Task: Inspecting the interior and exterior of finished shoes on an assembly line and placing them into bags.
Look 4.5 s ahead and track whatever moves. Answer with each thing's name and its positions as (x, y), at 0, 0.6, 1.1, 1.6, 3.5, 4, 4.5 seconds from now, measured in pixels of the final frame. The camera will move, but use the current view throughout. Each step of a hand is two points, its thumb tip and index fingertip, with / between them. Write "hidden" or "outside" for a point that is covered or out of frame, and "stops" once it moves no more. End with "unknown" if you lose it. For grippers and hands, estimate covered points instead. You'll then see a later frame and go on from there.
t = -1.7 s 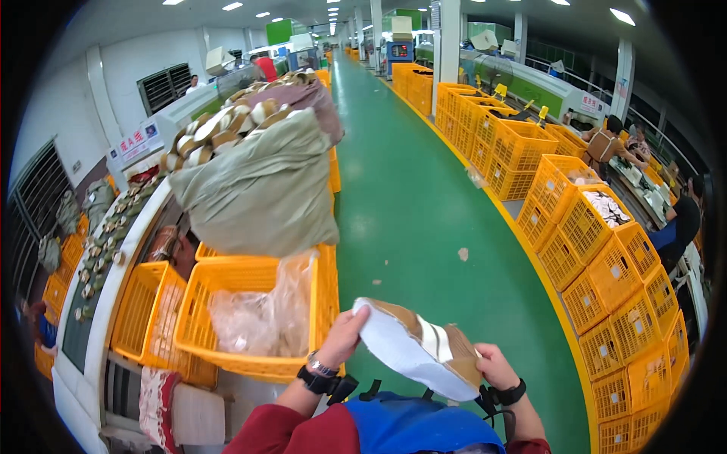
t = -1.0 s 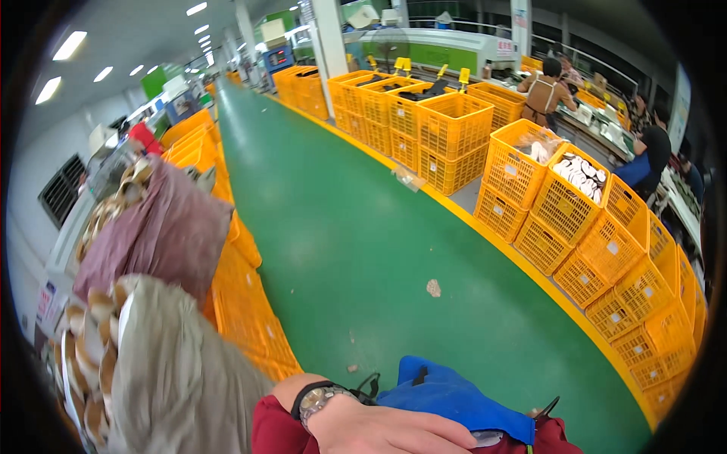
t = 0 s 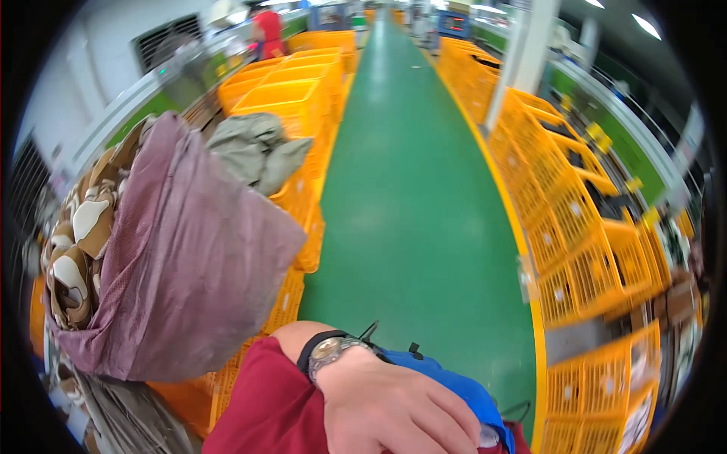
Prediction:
brown shoe with white stripes: (471, 315) (439, 199) (321, 110) (256, 90) (258, 94) (236, 50) (240, 60)
crumpled gray-green woven sack: (258, 151) (258, 151) (240, 155) (240, 152) (244, 138) (251, 109) (245, 105)
left hand: outside (346, 125)/(341, 101) (237, 144)/(220, 140) (277, 167)/(276, 167) (257, 123)/(256, 111) (256, 99)/(244, 103) (230, 74)/(228, 74)
right hand: (435, 372)/(440, 361) (433, 205)/(438, 208) (332, 113)/(332, 116) (249, 116)/(249, 108) (274, 111)/(261, 115) (231, 64)/(226, 65) (241, 80)/(234, 73)

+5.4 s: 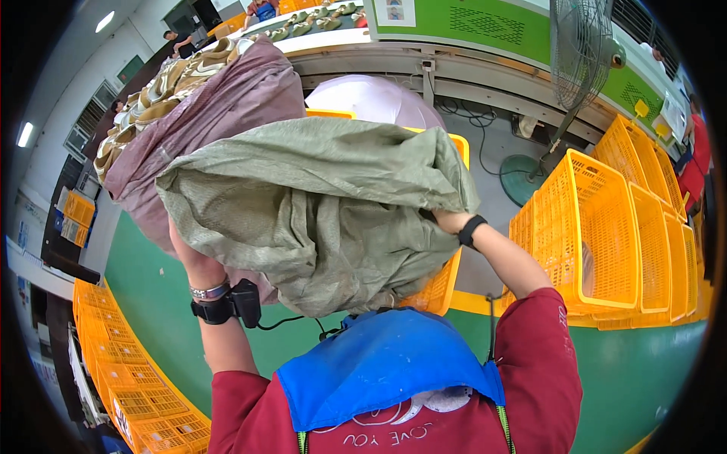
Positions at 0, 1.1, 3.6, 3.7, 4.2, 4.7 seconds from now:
crumpled gray-green woven sack: (324, 216) (402, 217) (322, 306) (322, 306) (322, 306) hidden
left hand: (178, 203)/(191, 183) (389, 309)/(401, 291) (186, 384)/(187, 381) (160, 371)/(162, 367) (119, 259)/(121, 252) (110, 316)/(112, 312)
right hand: (427, 212)/(420, 189) (415, 253)/(402, 260) (201, 310)/(203, 311) (195, 299)/(197, 301) (196, 333)/(206, 351) (104, 246)/(102, 243)

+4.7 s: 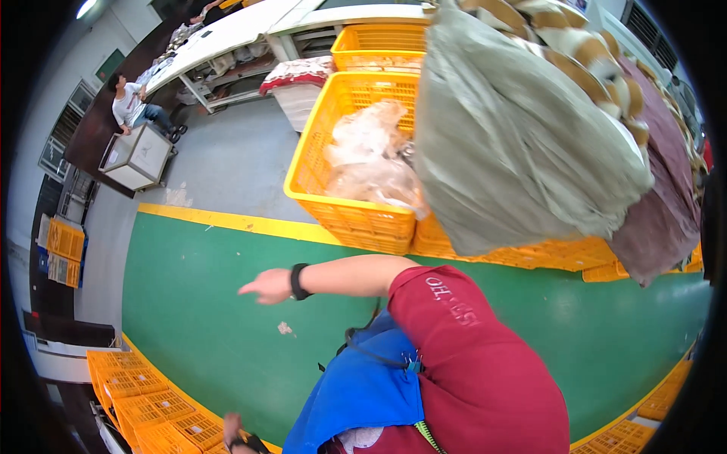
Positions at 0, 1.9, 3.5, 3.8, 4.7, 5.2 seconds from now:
left hand: (246, 422)/(241, 412) (225, 108)/(228, 107) (266, 40)/(262, 39) (271, 36)/(265, 36) (279, 34)/(272, 34) unknown
right hand: (261, 300)/(242, 293) (286, 159)/(290, 164) (354, 30)/(359, 27) (348, 24)/(352, 21) stops

